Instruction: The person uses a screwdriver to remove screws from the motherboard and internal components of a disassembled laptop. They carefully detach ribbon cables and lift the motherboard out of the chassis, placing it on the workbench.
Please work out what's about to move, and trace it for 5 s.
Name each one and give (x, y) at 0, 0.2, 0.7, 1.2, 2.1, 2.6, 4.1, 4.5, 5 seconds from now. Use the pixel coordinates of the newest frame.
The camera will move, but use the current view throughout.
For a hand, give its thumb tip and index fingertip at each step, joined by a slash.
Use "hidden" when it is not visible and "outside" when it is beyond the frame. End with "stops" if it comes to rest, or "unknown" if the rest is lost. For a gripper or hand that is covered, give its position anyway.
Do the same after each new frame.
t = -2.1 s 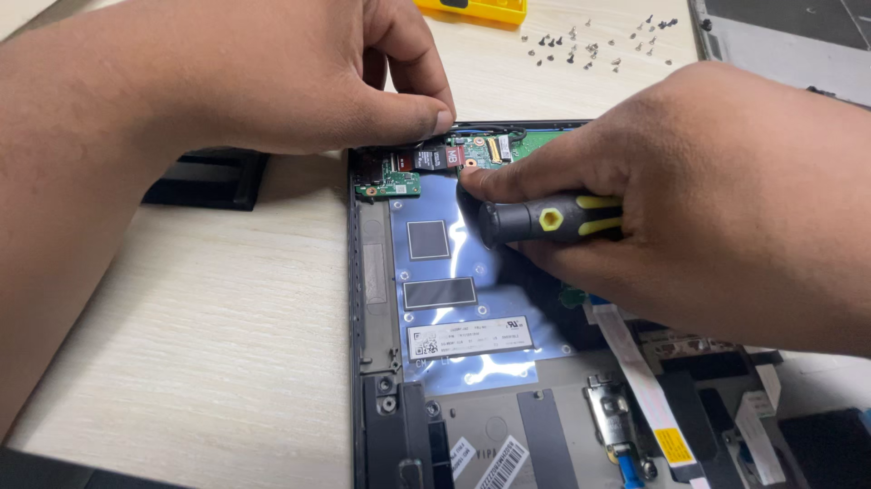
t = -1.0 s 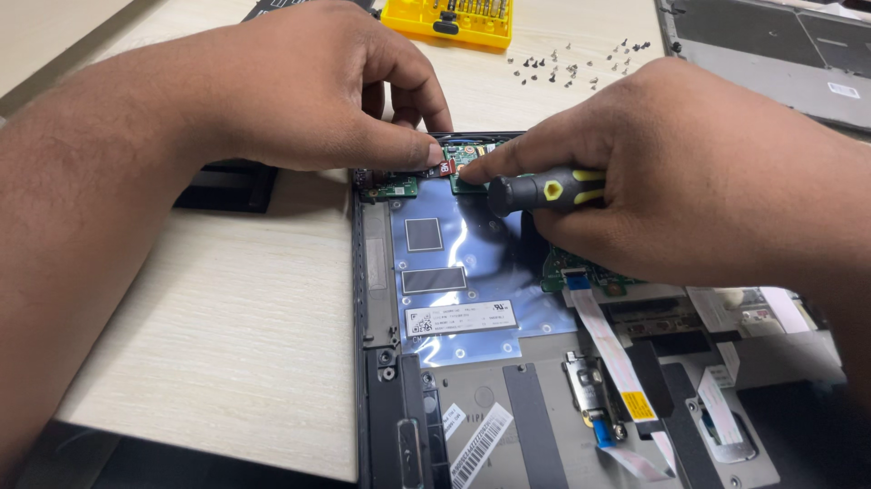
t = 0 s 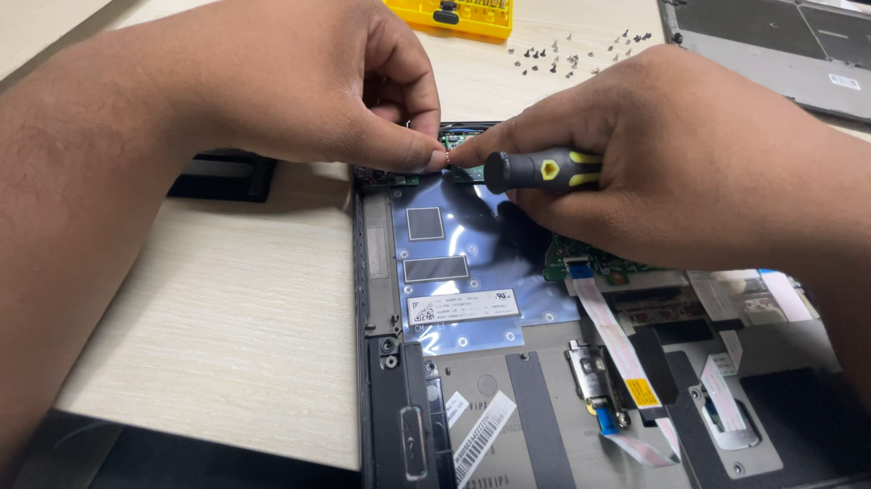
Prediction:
black and yellow screwdriver: (553, 170) (562, 156) (549, 173) (529, 166) (534, 176) (534, 173) (530, 171) (541, 162) (532, 169)
left hand: (419, 163)/(400, 154) (428, 166)/(403, 152) (414, 177)/(394, 140) (404, 166)/(366, 142) (444, 137)/(414, 152) (450, 135)/(415, 142) (424, 139)/(397, 146) (417, 151)/(393, 146) (415, 157)/(392, 144)
right hand: (550, 208)/(499, 170) (554, 190)/(520, 159) (539, 203)/(506, 158) (550, 203)/(506, 158) (543, 216)/(493, 174) (558, 204)/(504, 162) (558, 204)/(506, 152) (565, 199)/(520, 157) (553, 204)/(508, 165)

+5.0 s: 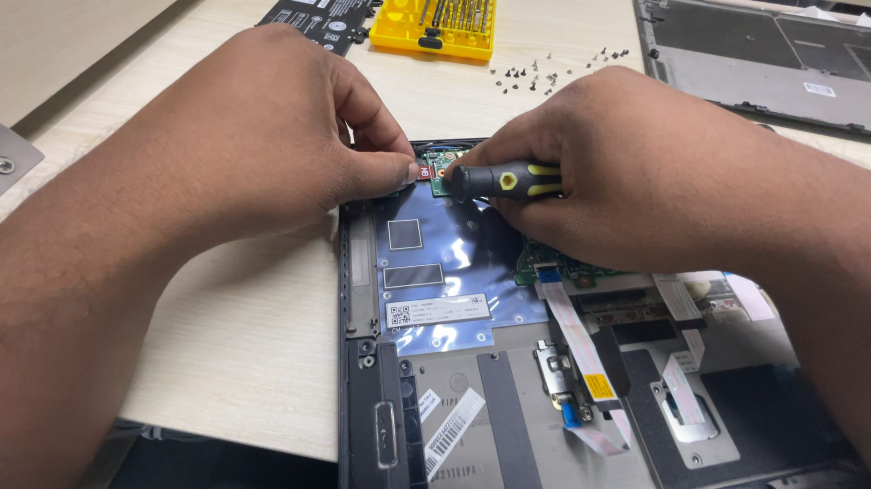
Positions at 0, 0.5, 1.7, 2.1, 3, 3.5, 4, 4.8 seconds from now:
black and yellow screwdriver: (512, 181) (510, 181) (511, 187) (513, 185) (505, 186) (495, 196) (483, 206) (485, 202)
left hand: (402, 174)/(381, 163) (401, 173)/(381, 165) (415, 177)/(397, 172) (416, 181)/(398, 176) (418, 175)/(400, 169) (416, 179)/(398, 173) (399, 176)/(387, 175) (400, 175)/(394, 169)
right hand: (531, 213)/(490, 178) (521, 216)/(474, 178) (525, 230)/(465, 178) (527, 226)/(463, 175) (522, 225)/(454, 168) (518, 230)/(455, 179) (535, 238)/(453, 182) (537, 237)/(462, 189)

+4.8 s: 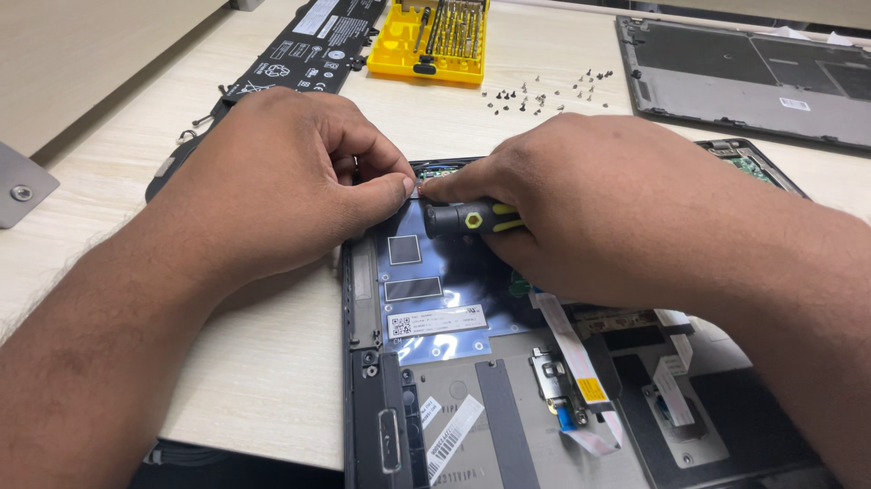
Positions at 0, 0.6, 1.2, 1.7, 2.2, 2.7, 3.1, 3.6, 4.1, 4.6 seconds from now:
black and yellow screwdriver: (476, 219) (455, 229) (466, 225) (466, 215) (473, 228) stops
left hand: (397, 196)/(391, 190) (394, 192)/(388, 187) (388, 188)/(394, 180) (383, 185)/(398, 176) (399, 200)/(397, 187) (386, 195)/(399, 199) (381, 189)/(401, 188) (391, 210)/(395, 197) (387, 204)/(394, 194) (382, 200)/(401, 170)
right hand: (526, 250)/(455, 206) (508, 243)/(441, 204) (525, 252)/(446, 204) (521, 251)/(449, 206) (499, 267)/(446, 210) stops

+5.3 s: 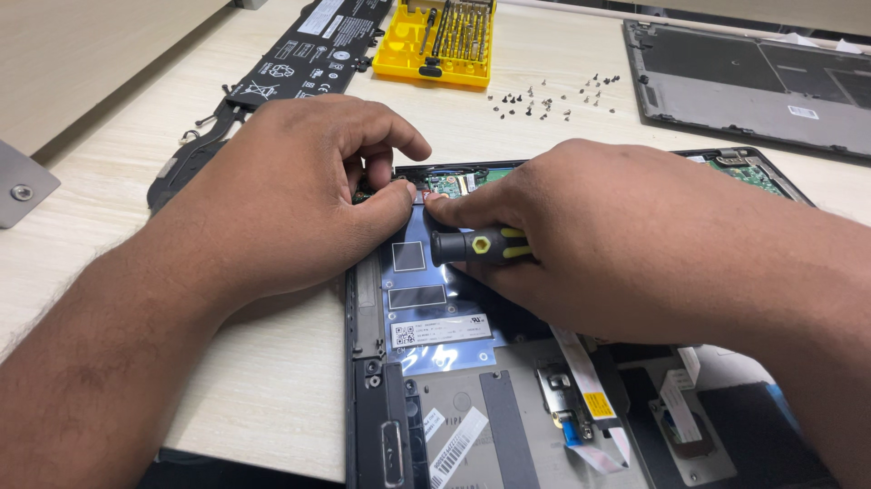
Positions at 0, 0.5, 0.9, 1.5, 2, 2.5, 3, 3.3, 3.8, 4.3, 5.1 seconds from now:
black and yellow screwdriver: (485, 244) (503, 251) (517, 248) (613, 146) (609, 183) (624, 180) (625, 185) (615, 188) (605, 176) (603, 176) (614, 179)
opened laptop chassis with motherboard: (608, 348) (608, 348) (616, 337) (588, 288) (578, 283) stops
short black flex cable with red ends: (418, 196) (419, 197) (397, 159) (397, 159) (397, 159) (397, 159) (397, 159) (397, 159) (397, 159) hidden hidden
white ribbon cable with yellow label: (581, 365) (581, 365) (581, 365) (581, 365) (581, 365) (581, 365) (581, 365) (581, 365) (581, 365) (581, 365) (504, 311)
left hand: (388, 198)/(408, 159) (393, 198)/(411, 156) (406, 218)/(423, 158) (372, 186)/(377, 141) (372, 164)/(382, 96) (371, 168)/(357, 92) (376, 163)/(362, 96) (373, 167)/(353, 103) (399, 178)/(387, 125) (502, 238)/(476, 122) (494, 260)/(488, 231)
right hand: (519, 281)/(464, 233) (519, 291)/(473, 234) (489, 317)/(462, 228) (556, 220)/(554, 150) (566, 248)/(562, 202) (585, 265)/(576, 197) (587, 280)/(573, 202) (586, 270)/(574, 193) (580, 240)/(600, 174) (575, 238)/(606, 183) (581, 236)/(610, 198)

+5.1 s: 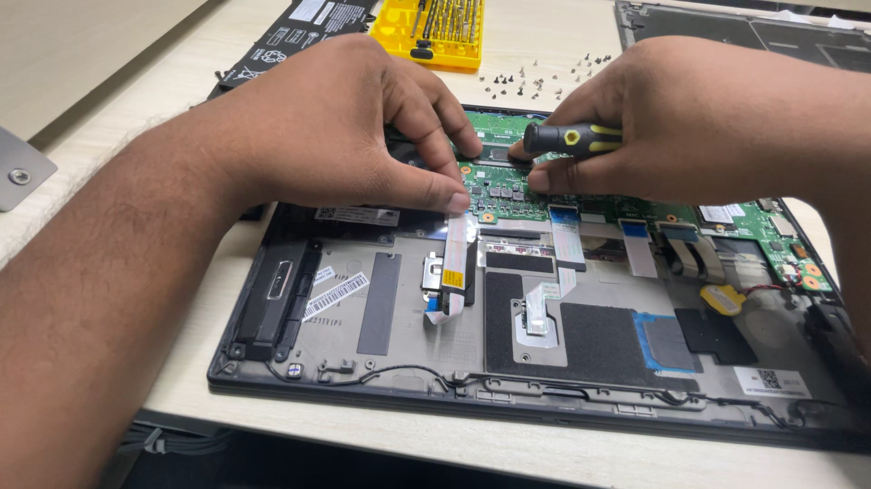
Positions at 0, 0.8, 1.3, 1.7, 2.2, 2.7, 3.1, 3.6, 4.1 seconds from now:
left hand: (457, 214)/(454, 189) (429, 210)/(401, 180) (420, 199)/(386, 194) (439, 214)/(407, 183) (451, 199)/(428, 186) (444, 225)/(437, 201) (465, 246)/(439, 197) (457, 228)/(440, 205) (462, 233)/(442, 212)

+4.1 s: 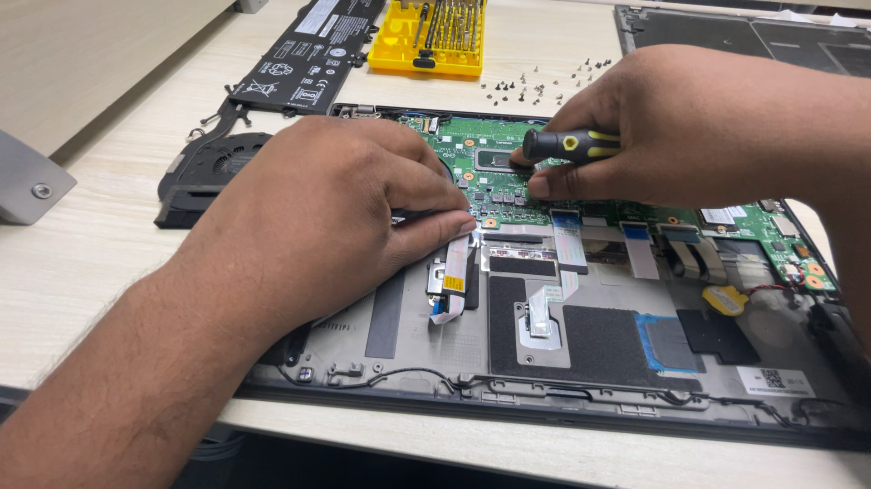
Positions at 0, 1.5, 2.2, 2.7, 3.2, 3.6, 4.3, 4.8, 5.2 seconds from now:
black and yellow screwdriver: (573, 145) (711, 192) (665, 283) (646, 291) (672, 292) (669, 321) stops
left hand: (466, 232)/(446, 214) (367, 211)/(455, 212) (414, 206)/(452, 191) (443, 240)/(491, 218) (486, 328)/(501, 314) (500, 357)/(502, 351) (515, 386)/(506, 300) (518, 380)/(508, 319) (517, 378)/(512, 320)
right hand: (543, 202)/(572, 164) (640, 210)/(655, 213) (612, 307)/(625, 265) (619, 325)/(610, 266) (643, 317)/(629, 268) (653, 349)/(603, 287) (648, 339)/(607, 285) (645, 334)/(603, 283) (632, 332)/(602, 283)

